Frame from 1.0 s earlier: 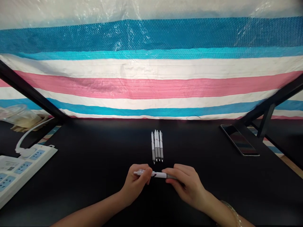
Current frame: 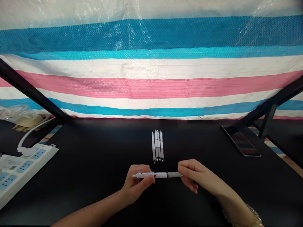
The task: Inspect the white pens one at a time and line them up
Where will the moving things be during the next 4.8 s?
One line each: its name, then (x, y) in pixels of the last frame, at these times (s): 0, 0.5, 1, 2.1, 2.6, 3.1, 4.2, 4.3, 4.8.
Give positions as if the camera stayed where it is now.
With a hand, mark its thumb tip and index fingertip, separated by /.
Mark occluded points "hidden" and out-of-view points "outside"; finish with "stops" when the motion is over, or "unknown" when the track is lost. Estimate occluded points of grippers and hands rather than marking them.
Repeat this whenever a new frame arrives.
white pen with gray grip: (158, 175) (157, 173) (158, 172) (155, 163) (157, 168) (155, 168) (154, 169) stops
left hand: (153, 176)/(155, 185) (151, 173)/(154, 182) (151, 172)/(153, 183) (144, 163)/(148, 173) (149, 166)/(151, 176) (150, 167)/(151, 177) (149, 167)/(151, 178) (149, 168)/(151, 178) (151, 165)/(152, 172)
right hand: (176, 168)/(184, 182) (176, 165)/(183, 179) (177, 171)/(179, 171) (181, 159)/(184, 162) (172, 169)/(174, 166) (173, 168)/(169, 166) (171, 170)/(170, 173) (170, 171)/(171, 176) (167, 172)/(173, 185)

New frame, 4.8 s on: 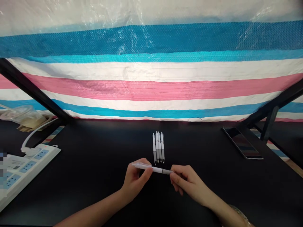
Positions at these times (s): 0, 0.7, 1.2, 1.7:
white pen with gray grip: (153, 169) (149, 162) stops
left hand: (152, 167)/(153, 174) (149, 154)/(144, 141) (151, 155)/(148, 143) (150, 153)/(146, 142)
right hand: (168, 174)/(174, 187) (162, 178)/(160, 184) stops

